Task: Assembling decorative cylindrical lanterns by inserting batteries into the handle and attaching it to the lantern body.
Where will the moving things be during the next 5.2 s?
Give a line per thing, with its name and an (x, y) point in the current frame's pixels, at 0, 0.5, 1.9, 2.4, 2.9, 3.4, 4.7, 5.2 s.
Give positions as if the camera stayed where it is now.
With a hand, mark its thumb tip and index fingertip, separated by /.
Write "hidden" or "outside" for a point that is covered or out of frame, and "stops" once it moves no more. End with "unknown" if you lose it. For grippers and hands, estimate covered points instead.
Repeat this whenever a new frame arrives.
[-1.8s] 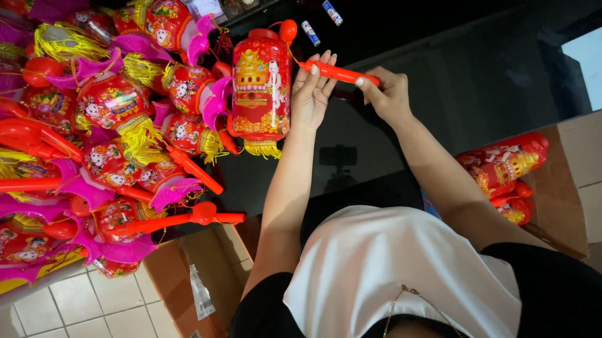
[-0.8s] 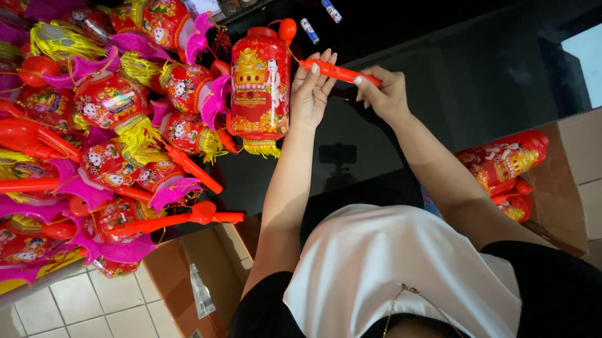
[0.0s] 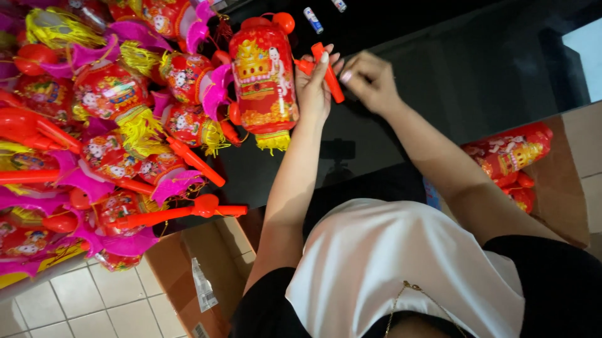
red tube lantern handle: (328, 73) (326, 78) (326, 80) (328, 77) (330, 71) (341, 59) (348, 65) (350, 65)
blue and white AA battery: (313, 21) (313, 10) hidden (336, 39) hidden hidden hidden hidden
blue and white AA battery: (339, 4) (339, 4) hidden (351, 30) (329, 43) (331, 39) hidden hidden
left hand: (325, 58)/(315, 61) (316, 53)/(320, 59) (322, 55)/(321, 61) (324, 57)/(321, 63) (322, 56)/(317, 62) (309, 48)/(312, 42) (333, 53)/(326, 35) (337, 55)/(330, 38)
right hand: (341, 74)/(343, 80) (317, 18)/outside unknown

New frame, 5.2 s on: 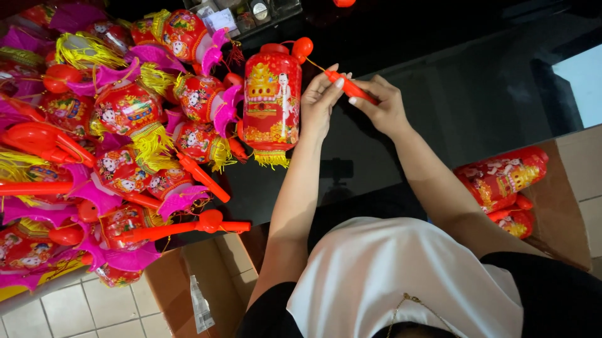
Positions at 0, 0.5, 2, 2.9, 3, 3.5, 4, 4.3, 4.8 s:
red cylindrical lantern with yellow tassel: (272, 100) (272, 100) (272, 100) (310, 106) (309, 102) (319, 108) (319, 100) stops
red tube lantern handle: (355, 90) (351, 93) (353, 103) (373, 90) (374, 90) (371, 86) (366, 92) (367, 91) (364, 115)
left hand: (343, 81)/(336, 65) (343, 85)/(339, 68) (342, 92)/(348, 74) (330, 118)/(273, 76) (330, 108)/(281, 77) (295, 110)/(310, 102) (300, 108)/(309, 95) (296, 108)/(305, 95) (294, 118)/(309, 100)
right hand: (351, 98)/(352, 84) (349, 103)/(354, 95) (361, 90)/(349, 117) (379, 78)/(364, 104) (381, 78)/(365, 99) (377, 74)/(359, 90) (368, 78)/(354, 87) (368, 81)/(355, 89) (366, 103)/(352, 102)

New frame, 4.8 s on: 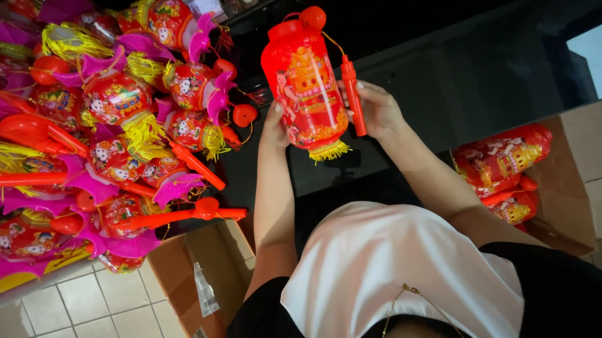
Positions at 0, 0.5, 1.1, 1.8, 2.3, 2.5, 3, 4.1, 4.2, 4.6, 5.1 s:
red cylindrical lantern with yellow tassel: (305, 86) (309, 93) (327, 130) (324, 128) (288, 77) (289, 76) (266, 58) stops
red tube lantern handle: (354, 98) (359, 93) (378, 95) (383, 119) (350, 71) (354, 68) (351, 63) (345, 70) (338, 69) (354, 63) (350, 64)
left hand: (283, 104)/(298, 85) (307, 129)/(301, 86) (309, 179)/(309, 181) (290, 142)/(290, 99) (281, 77)/(268, 77) (283, 77)/(247, 70) (363, 68)/(328, 43) (325, 65)/(327, 50) (323, 64)/(325, 49) (327, 65)/(328, 50) (321, 62)/(323, 48)
right hand: (354, 85)/(341, 85) (361, 89)/(352, 77) (366, 148)/(382, 121) (378, 132)/(371, 103) (353, 54)/(334, 64) (350, 59)/(336, 62) (354, 60)/(347, 73) (342, 78)/(341, 66) (347, 70)/(349, 72) (360, 62)/(366, 62) (359, 62)/(368, 75)

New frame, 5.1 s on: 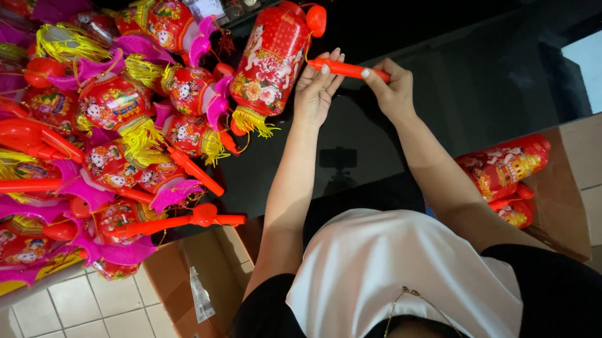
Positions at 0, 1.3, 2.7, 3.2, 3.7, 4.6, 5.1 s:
red tube lantern handle: (356, 71) (350, 73) (352, 35) (343, 76) (330, 17) (340, 83) (340, 79)
blue and white AA battery: hidden hidden (325, 85) (334, 78) (332, 59) (326, 22) (326, 22)
blue and white AA battery: hidden hidden (331, 90) (338, 82) (339, 62) (340, 20) (340, 20)
left hand: (326, 69)/(328, 55) (319, 66)/(322, 58) (317, 63)/(337, 61) (321, 66)/(334, 53) (317, 65)/(325, 58) stops
right hand: (364, 70)/(373, 83) (365, 73)/(369, 76) (372, 3)/(368, 2) (334, 88)/(340, 71) (325, 28)/(334, 8) (345, 99)/(349, 91) (350, 93)/(350, 84)

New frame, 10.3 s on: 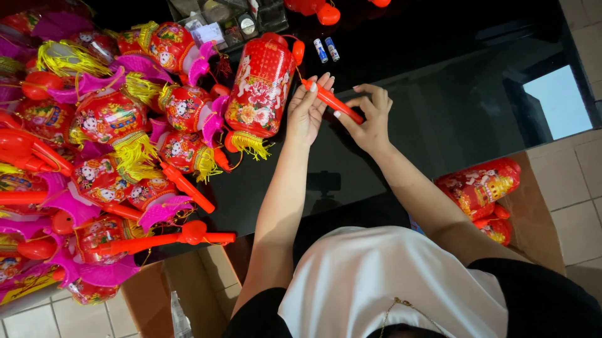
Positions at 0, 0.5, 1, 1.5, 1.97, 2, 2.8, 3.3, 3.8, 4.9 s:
red cylindrical lantern with yellow tassel: (261, 86) (261, 86) (261, 86) (261, 86) (264, 90) (265, 91) (553, 224) (518, 228) (522, 224) (522, 224)
red tube lantern handle: (337, 104) (336, 104) (336, 100) (350, 107) (369, 93) (370, 93) hidden hidden hidden hidden
left hand: (315, 86)/(317, 77) (316, 86)/(318, 77) (326, 90)/(325, 78) (342, 99)/(336, 86) (300, 122)/(262, 66) (303, 122)/(264, 67) (566, 238)/(560, 212) (501, 250)/(513, 224) (500, 233)/(500, 211) (327, 75)/(328, 68)
right hand: (336, 113)/(347, 108) (334, 113)/(344, 107) (354, 98)/(347, 114) (354, 110)/(351, 102) (378, 101)/(369, 91) (380, 101)/(373, 90) (583, 235)/(561, 206) (530, 236)/(548, 233) (544, 203)/(591, 223) (466, 48)/(485, 33)

